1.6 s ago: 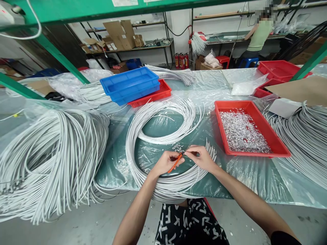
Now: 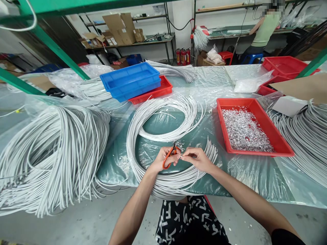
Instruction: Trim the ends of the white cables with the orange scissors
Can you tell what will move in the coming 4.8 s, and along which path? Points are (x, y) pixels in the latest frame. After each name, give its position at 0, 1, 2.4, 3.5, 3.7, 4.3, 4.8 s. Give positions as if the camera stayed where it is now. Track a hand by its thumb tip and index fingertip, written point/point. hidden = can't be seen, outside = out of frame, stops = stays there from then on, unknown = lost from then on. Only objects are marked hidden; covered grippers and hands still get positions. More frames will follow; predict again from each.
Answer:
white cable: (181, 156) (183, 153) (183, 151) (185, 152) (198, 152) hidden hidden
left hand: (181, 157)/(179, 159) (183, 155)/(181, 153) (184, 155)/(182, 154) (180, 150)/(179, 152) (180, 148)/(178, 151) (180, 151)/(180, 152) (179, 150)/(178, 150)
right hand: (181, 158)/(181, 161) (183, 152)/(184, 158) (184, 151)/(183, 157) (185, 152)/(184, 155) (198, 158)/(199, 161) (223, 196)/(221, 205) (218, 166)/(219, 156)

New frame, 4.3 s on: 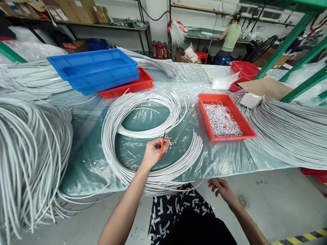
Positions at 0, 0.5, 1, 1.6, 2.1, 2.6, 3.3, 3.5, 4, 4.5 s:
orange scissors: (162, 146) (159, 145) (160, 145) (161, 147) (167, 150) stops
white cable: hidden (201, 155) (206, 151) (185, 145) (179, 141) stops
left hand: (170, 143)/(169, 145) (169, 143)/(167, 143) (168, 142)/(167, 143) (171, 142)/(168, 144) (175, 148)/(169, 152) (175, 150)/(170, 155) (175, 148)/(167, 153) stops
right hand: (211, 178)/(209, 186) (205, 153)/(204, 145) (206, 149)/(210, 145) (177, 133)/(174, 139) (179, 137)/(176, 145) stops

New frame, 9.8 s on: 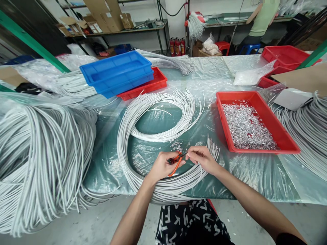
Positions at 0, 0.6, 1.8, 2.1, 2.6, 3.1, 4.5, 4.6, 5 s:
orange scissors: (176, 161) (176, 162) (177, 161) (172, 162) (171, 163) (170, 160) (169, 157) stops
white cable: (186, 154) (186, 154) (191, 155) (186, 157) (184, 160) (181, 156) stops
left hand: (185, 163)/(175, 166) (185, 163)/(175, 167) (185, 163)/(177, 165) (181, 159)/(181, 155) (183, 162)/(181, 163) (183, 160)/(180, 158) stops
right hand: (187, 153)/(187, 161) (186, 155)/(187, 160) (188, 152)/(194, 161) (184, 154)/(188, 166) (182, 158)/(193, 167) (182, 155)/(183, 162) stops

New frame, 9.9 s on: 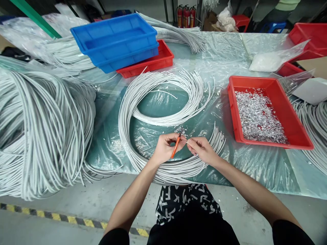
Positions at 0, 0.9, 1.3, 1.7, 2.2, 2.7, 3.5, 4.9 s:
orange scissors: (176, 144) (183, 146) stops
white cable: (188, 141) (194, 139) (194, 138) (194, 138) (194, 138) (194, 139) stops
left hand: (189, 143)/(186, 144) (191, 150)/(180, 152) (191, 150)/(179, 152) (191, 149)/(179, 152) (191, 149)/(177, 151) (191, 149)/(177, 151) (192, 153)/(180, 154) (191, 152)/(180, 152)
right hand: (188, 139)/(192, 151) (194, 136)/(199, 148) (194, 136)/(199, 148) (194, 136)/(199, 148) (194, 136)/(200, 149) (195, 136)/(203, 148) (194, 139)/(200, 150) (194, 139)/(201, 151)

